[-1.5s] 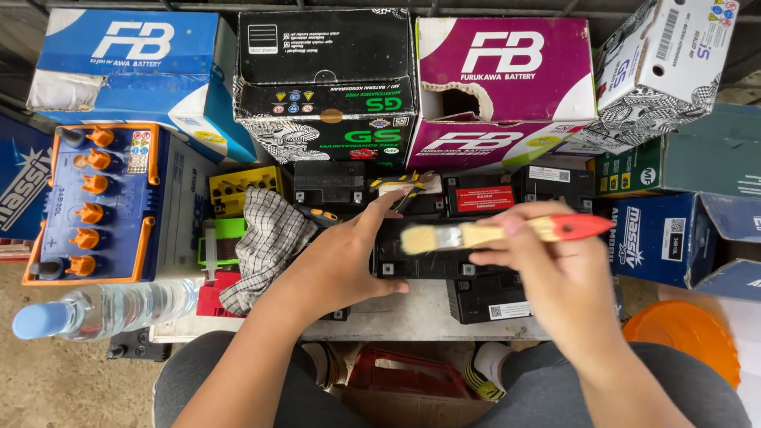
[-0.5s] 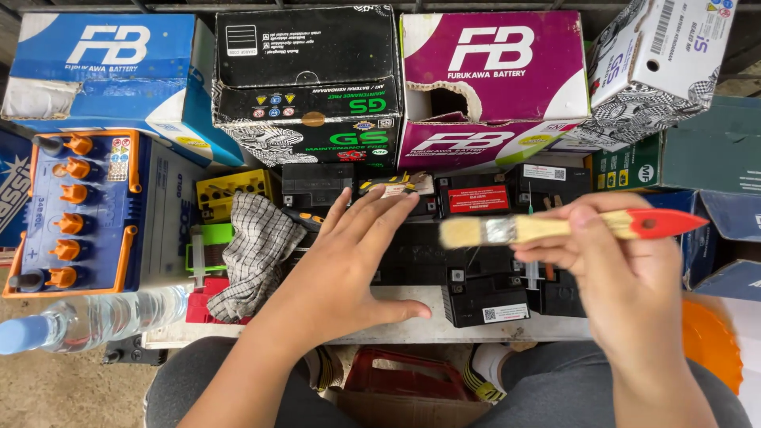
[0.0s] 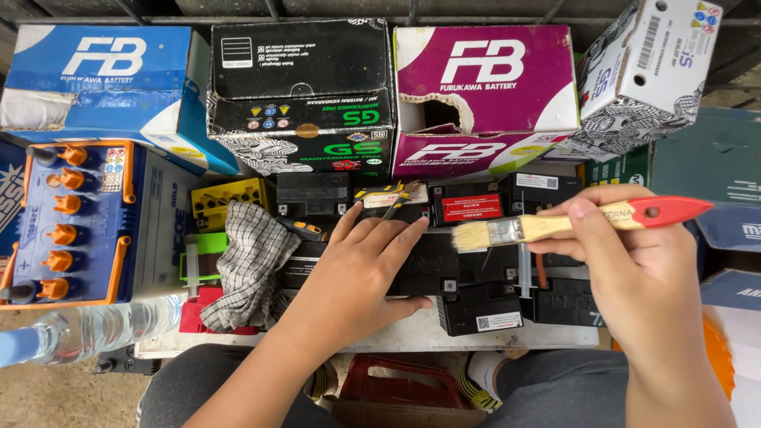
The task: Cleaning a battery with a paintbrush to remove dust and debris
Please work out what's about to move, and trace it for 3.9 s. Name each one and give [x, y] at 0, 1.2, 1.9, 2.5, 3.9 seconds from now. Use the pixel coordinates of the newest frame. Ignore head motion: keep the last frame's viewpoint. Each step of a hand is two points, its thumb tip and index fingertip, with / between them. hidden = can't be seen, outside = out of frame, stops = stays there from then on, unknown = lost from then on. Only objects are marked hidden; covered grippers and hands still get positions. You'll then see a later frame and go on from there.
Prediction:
wooden paintbrush with red tip: [579, 222] [582, 210] [546, 253] [537, 244] [556, 233]
left hand: [426, 305]/[424, 219] [441, 305]/[432, 230] [421, 303]/[412, 219] [410, 296]/[400, 216] [410, 302]/[417, 219]
right hand: [577, 204]/[559, 218] [576, 199]/[566, 206] [543, 240]/[527, 250] [533, 227]/[521, 238] [565, 226]/[556, 222]

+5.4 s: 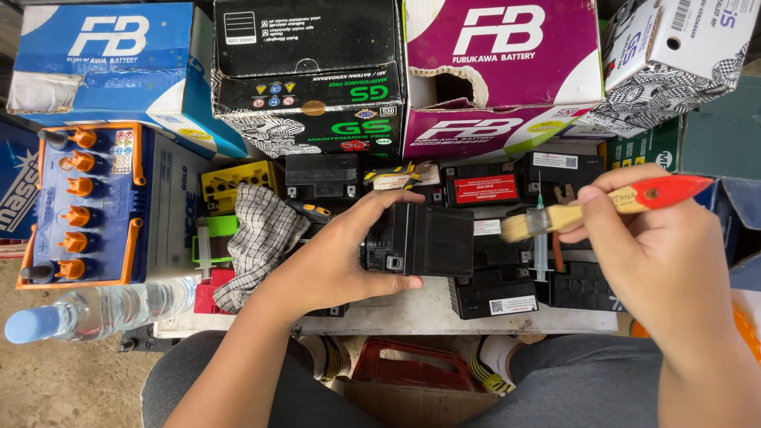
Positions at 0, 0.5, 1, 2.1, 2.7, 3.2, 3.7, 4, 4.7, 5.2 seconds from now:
wooden paintbrush with red tip: [601, 208] [566, 229] [563, 239] [602, 260] [533, 284] [584, 275] [547, 272] [538, 265] [456, 336] [456, 344]
small black battery with red and white warning label: [419, 241] [418, 239] [415, 238] [423, 242] [422, 225] [427, 225] [431, 228] [424, 230] stops
left hand: [417, 286]/[419, 201] [419, 286]/[423, 200] [424, 286]/[425, 198] [428, 286]/[429, 177] [430, 264]/[428, 172] [434, 262]/[439, 181] [440, 272]/[441, 179] [403, 283]/[405, 173] [381, 281]/[395, 180] [380, 278]/[395, 180]
right hand: [588, 193]/[585, 204] [561, 216]/[554, 219] [575, 226]/[555, 220] [609, 256]/[608, 248] [524, 276]/[528, 269] [572, 263]/[570, 255] [535, 264]/[533, 271] [530, 264]/[530, 265] [440, 340]/[440, 330] [438, 353]/[438, 336]

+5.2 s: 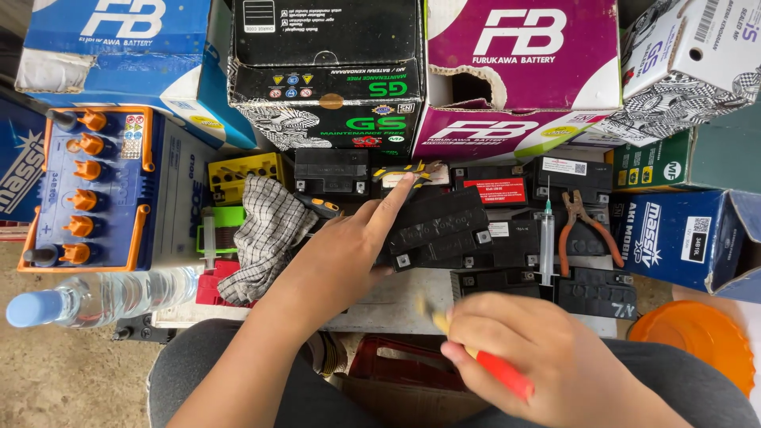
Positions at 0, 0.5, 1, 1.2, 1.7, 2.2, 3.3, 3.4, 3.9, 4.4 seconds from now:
wooden paintbrush with red tip: [470, 344] [451, 366] [443, 340] [451, 359] [461, 353] [444, 332] [472, 340] [501, 327] [602, 200] [558, 211]
left hand: [388, 275]/[409, 178] [381, 272]/[407, 181] [369, 269]/[399, 181] [374, 266]/[403, 185] [376, 272]/[405, 183] [391, 279]/[406, 183] [395, 282]/[406, 183] [398, 283]/[406, 184] [413, 292]/[393, 175] [418, 272]/[415, 196]
right hand: [450, 353]/[452, 335] [430, 361]/[440, 357] [422, 354]/[435, 344] [435, 356]/[443, 355] [443, 344]/[449, 339] [434, 339]/[436, 337] [453, 349]/[456, 330] [485, 333]/[478, 318] [593, 186]/[602, 184] [549, 203]/[547, 201]

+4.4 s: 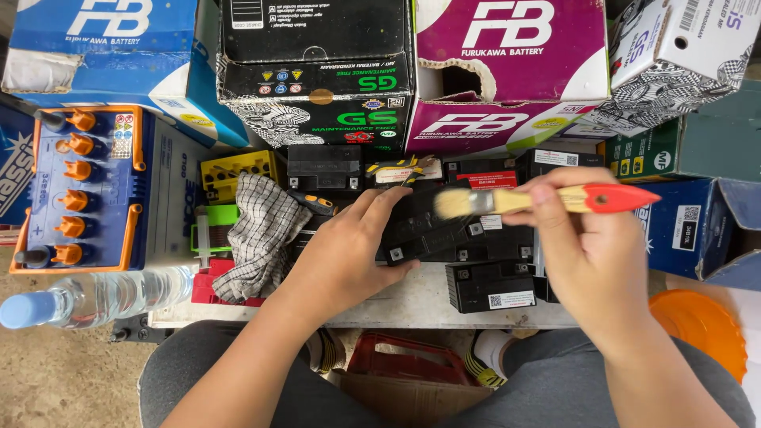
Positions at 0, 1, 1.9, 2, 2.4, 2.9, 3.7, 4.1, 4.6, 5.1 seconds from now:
wooden paintbrush with red tip: [547, 200] [614, 185] [551, 187] [556, 194] [498, 187] [476, 188] [477, 251] [612, 218] [553, 217] [466, 222]
small black battery with red and white warning label: [426, 224] [432, 231] [434, 233] [433, 233] [428, 235] [431, 241] stops
left hand: [411, 265]/[406, 190] [386, 272]/[415, 220] [389, 253]/[425, 239] [388, 252]/[422, 238] [387, 253]/[414, 243] [386, 266]/[421, 225] [416, 295]/[393, 181] [413, 297]/[391, 179] [407, 299]/[380, 178] [404, 301]/[373, 172]
right hand: [538, 193]/[536, 190] [615, 164]/[612, 176] [556, 179]/[536, 178] [563, 180]/[541, 168] [483, 208]/[489, 169] [475, 194]/[461, 190] [485, 229]/[459, 249] [621, 181]/[589, 206] [551, 196]/[527, 210] [464, 221]/[455, 211]

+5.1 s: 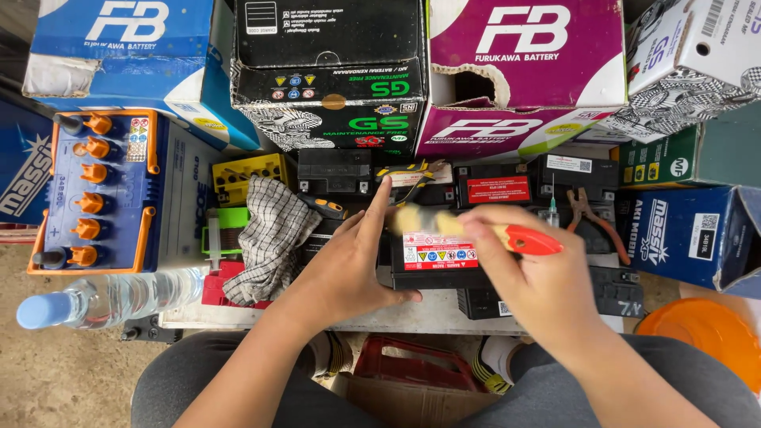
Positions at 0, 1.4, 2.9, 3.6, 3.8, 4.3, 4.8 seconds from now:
wooden paintbrush with red tip: [478, 231] [604, 192] [613, 200] [611, 218] [576, 228] [641, 210] [587, 201]
left hand: [413, 307]/[384, 178] [415, 305]/[407, 197] [454, 299]/[433, 194] [476, 299]/[471, 192] [473, 302]/[478, 200] [466, 309]/[455, 190] [446, 315]/[445, 201]
right hand: [475, 230]/[466, 219] [612, 165]/[580, 189] [618, 180]/[597, 194] [616, 195]/[584, 209] [573, 219]/[556, 217] [674, 180]/[636, 195] [592, 191]/[567, 187]

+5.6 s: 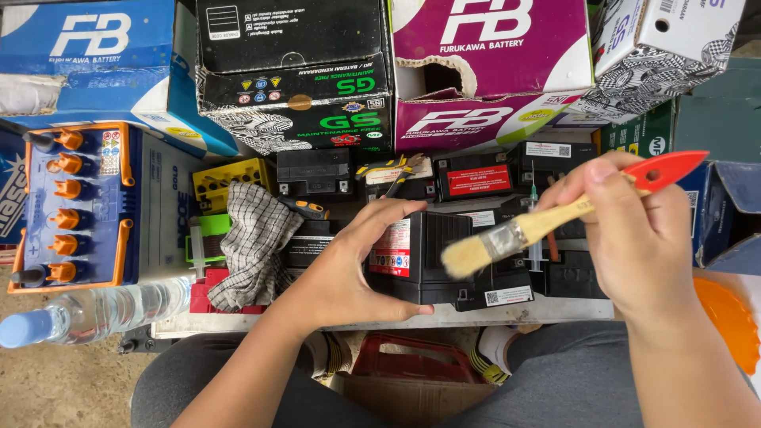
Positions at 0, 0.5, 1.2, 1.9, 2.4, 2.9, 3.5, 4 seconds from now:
wooden paintbrush with red tip: [573, 210] [585, 182] [577, 183] [578, 186] [574, 204] [540, 226] [485, 232] [500, 248]
small black battery with red and white warning label: [419, 256] [419, 257] [419, 254] [418, 256] [417, 256] [419, 257] [431, 253] [432, 240]
left hand: [424, 310]/[425, 207] [423, 312]/[424, 207] [423, 309]/[424, 207] [426, 313]/[424, 208] [420, 311]/[421, 209] [427, 313]/[428, 206] [455, 309]/[439, 200] [416, 263]/[400, 179]
right hand: [595, 166]/[565, 198] [590, 161]/[567, 169] [573, 170]/[570, 170] [573, 173]/[573, 168] [584, 171]/[554, 195] [499, 209]/[500, 218] [432, 264]/[458, 192] [447, 234]/[461, 195]

